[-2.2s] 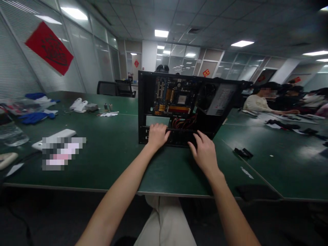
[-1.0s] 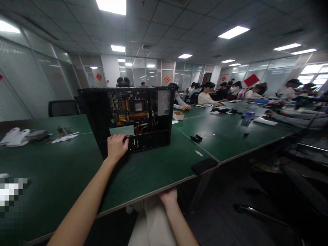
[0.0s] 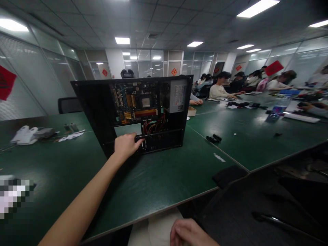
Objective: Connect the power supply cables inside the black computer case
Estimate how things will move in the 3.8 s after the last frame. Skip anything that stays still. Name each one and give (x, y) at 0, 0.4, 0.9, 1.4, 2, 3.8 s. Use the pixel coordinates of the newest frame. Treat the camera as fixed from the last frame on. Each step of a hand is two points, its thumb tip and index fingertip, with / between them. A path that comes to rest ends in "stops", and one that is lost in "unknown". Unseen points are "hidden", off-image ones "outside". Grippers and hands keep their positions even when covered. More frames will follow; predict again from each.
left hand: (144, 139)/(134, 141) (144, 142)/(135, 140) (143, 139)/(135, 140) (142, 138)/(135, 140) (135, 136)/(132, 136) unknown
right hand: (174, 224)/(171, 239) (169, 164)/(168, 149) (182, 131)/(184, 122) (183, 128)/(180, 130) (167, 132)/(172, 131) unknown

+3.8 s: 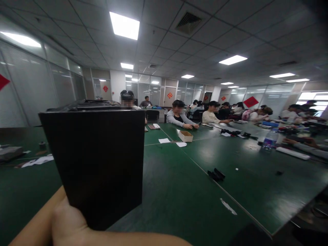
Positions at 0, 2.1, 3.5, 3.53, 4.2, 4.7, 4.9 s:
black computer case: hidden (117, 153) (123, 142) (122, 142) (122, 145) stops
multicolored power supply cable bundle: (149, 154) (149, 154) (149, 154) (149, 154) (137, 158) (137, 146) (137, 147)

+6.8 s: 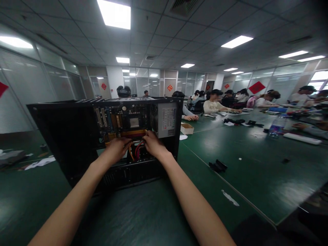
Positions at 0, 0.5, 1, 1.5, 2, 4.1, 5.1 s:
right hand: (146, 141)/(142, 141) (143, 146)/(141, 145) (143, 147)/(141, 146) (142, 148)/(140, 147) (142, 148)/(140, 147) (139, 144)/(136, 145) (139, 142)/(138, 142)

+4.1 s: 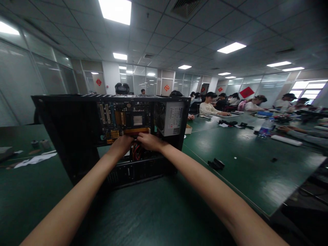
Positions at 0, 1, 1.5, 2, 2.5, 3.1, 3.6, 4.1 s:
multicolored power supply cable bundle: (136, 149) (137, 150) (138, 148) (140, 148) (142, 150) (148, 150) stops
left hand: (133, 143)/(135, 143) (135, 141)/(136, 143) (134, 141)/(135, 144) (135, 141)/(135, 144) (131, 142)/(133, 145) (132, 159)/(125, 166) (132, 170)/(129, 161) (143, 180)/(138, 162)
right hand: (141, 142)/(138, 143) (142, 140)/(140, 141) (145, 141)/(142, 142) (145, 141)/(142, 142) (148, 141)/(148, 143) (158, 162)/(163, 160) (164, 163)/(165, 157) (170, 168)/(167, 159)

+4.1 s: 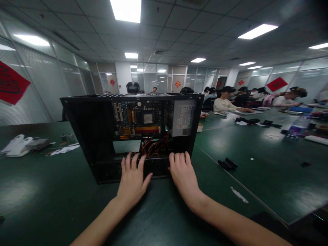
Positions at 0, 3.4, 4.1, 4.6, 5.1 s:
black computer case: (135, 138) hidden (137, 131) (127, 137) (127, 138)

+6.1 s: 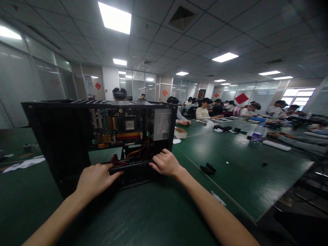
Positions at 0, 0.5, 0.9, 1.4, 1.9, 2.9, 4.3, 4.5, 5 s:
multicolored power supply cable bundle: (136, 154) (136, 154) (136, 154) (119, 159) (119, 159) (121, 162) (120, 161) (120, 158) (125, 157)
left hand: (121, 170)/(114, 170) (122, 170)/(115, 168) (121, 170)/(116, 167) (121, 171)/(116, 161) (121, 171)/(116, 163) (121, 173)/(115, 166) (120, 171)/(117, 160) (121, 168)/(117, 152) (121, 165)/(119, 151)
right hand: (150, 164)/(156, 163) (150, 164)/(156, 163) (142, 159)/(146, 158) (119, 155)/(120, 158) (116, 159)/(121, 162) (113, 166)/(127, 169) (114, 160)/(128, 165) (118, 152)/(131, 159) (124, 149)/(136, 156)

